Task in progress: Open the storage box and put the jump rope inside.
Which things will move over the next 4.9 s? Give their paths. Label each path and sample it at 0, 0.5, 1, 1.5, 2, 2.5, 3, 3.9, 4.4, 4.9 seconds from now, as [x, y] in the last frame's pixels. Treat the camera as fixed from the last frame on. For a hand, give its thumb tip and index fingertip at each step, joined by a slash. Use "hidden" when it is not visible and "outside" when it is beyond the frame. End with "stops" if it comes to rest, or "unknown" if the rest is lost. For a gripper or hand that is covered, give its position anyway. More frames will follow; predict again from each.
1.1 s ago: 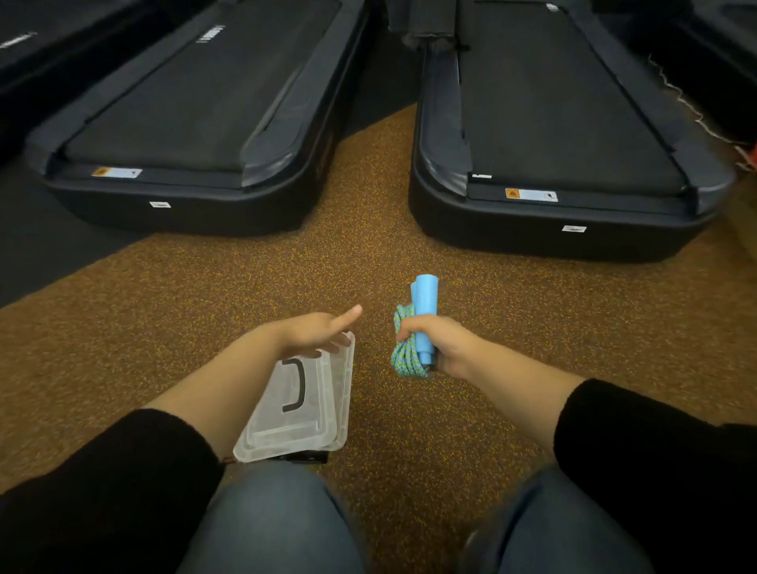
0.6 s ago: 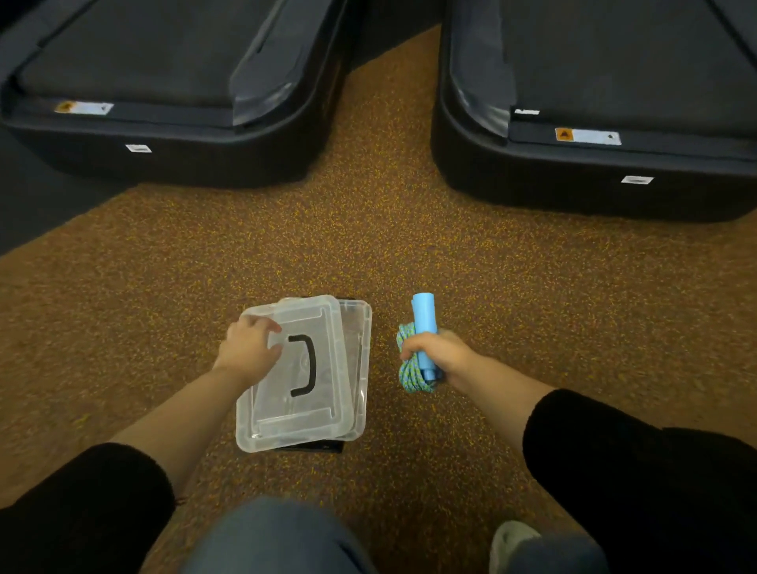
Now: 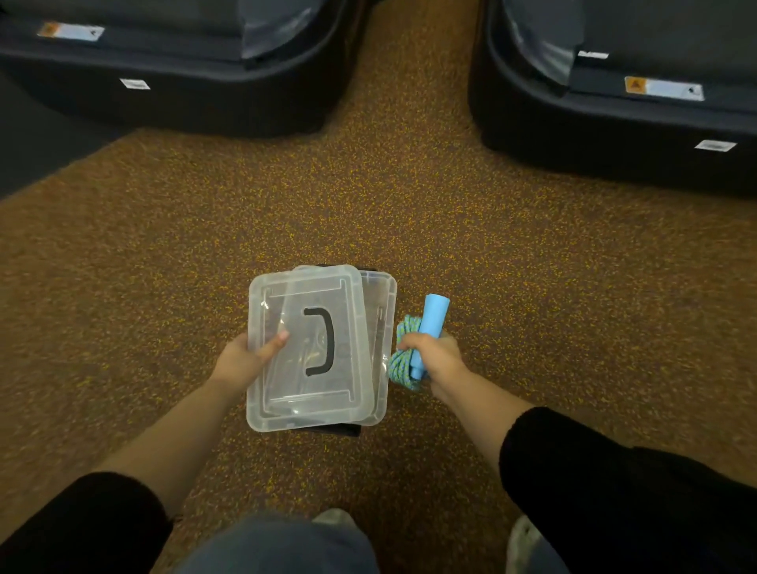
jump rope with blue handles: [420, 343] [446, 342] [529, 343] [529, 348] [486, 330] [441, 353] [435, 350] [429, 348] [429, 356] [438, 360]
clear lid with black handle: [309, 347] [349, 362] [429, 370] [425, 372] [358, 358] [332, 360] [330, 363] [336, 363] [343, 353] [362, 362]
clear plastic storage box: [336, 349] [368, 351] [446, 356] stops
left hand: [288, 334]/[276, 340] [327, 356]/[308, 346] [408, 361]/[386, 351] [378, 331]/[378, 352] [313, 310]/[318, 334] [286, 310]/[297, 340] [282, 318]/[300, 343] [285, 317]/[305, 341] [291, 309]/[311, 334] [313, 315]/[331, 342]
right hand: [397, 347]/[408, 336] [422, 348]/[432, 337] [503, 348]/[516, 338] [505, 353]/[518, 346] [466, 331]/[492, 322] [422, 355]/[449, 350] [413, 361]/[446, 353] [416, 335]/[449, 329] [425, 325]/[453, 331] [443, 301]/[445, 327]

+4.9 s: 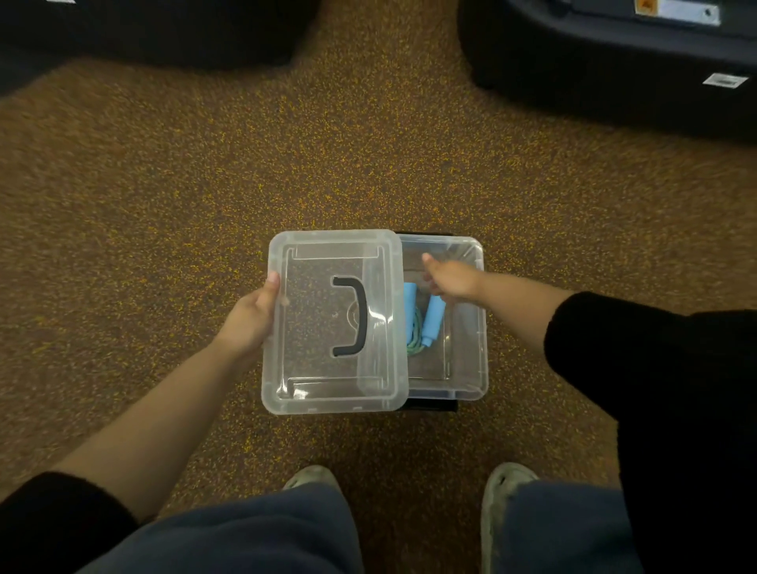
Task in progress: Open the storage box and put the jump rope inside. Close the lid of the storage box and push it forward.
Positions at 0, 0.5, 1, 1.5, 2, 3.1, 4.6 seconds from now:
jump rope with blue handles: [419, 317] [419, 317] [419, 317] [419, 317] [417, 317] [408, 338] [410, 338]
clear lid with black handle: [336, 321] [376, 315] [422, 305] [426, 315] [421, 318] [411, 327] [408, 327]
clear plastic storage box: [425, 318] [425, 318] [425, 318] [425, 318] [419, 322] [410, 332] [408, 332]
left hand: [280, 271]/[302, 300] [321, 262]/[335, 294] [368, 335]/[366, 322] [373, 353]/[360, 331] [362, 332]/[352, 351] [333, 307]/[345, 325] [332, 337]/[315, 327]
right hand: [424, 255]/[426, 284] [395, 236]/[393, 226] [439, 229]/[433, 219] [441, 241]/[441, 230] [446, 254]/[457, 252] [474, 322]/[480, 320] [480, 304]/[488, 311]

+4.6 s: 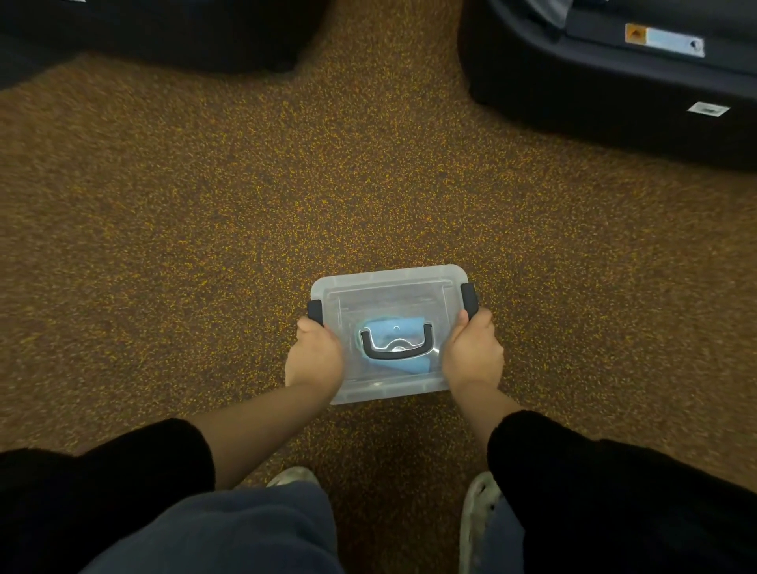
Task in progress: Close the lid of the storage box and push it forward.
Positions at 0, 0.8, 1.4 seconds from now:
jump rope with blue handles: [396, 343] [399, 225] [404, 200]
clear lid with black handle: [395, 333] [401, 203] [406, 168]
clear plastic storage box: [395, 337] [401, 216] [406, 183]
left hand: [320, 339]/[304, 328] [337, 186]/[321, 195] [344, 168]/[326, 161]
right hand: [466, 312]/[474, 320] [472, 192]/[484, 205] [470, 161]/[482, 170]

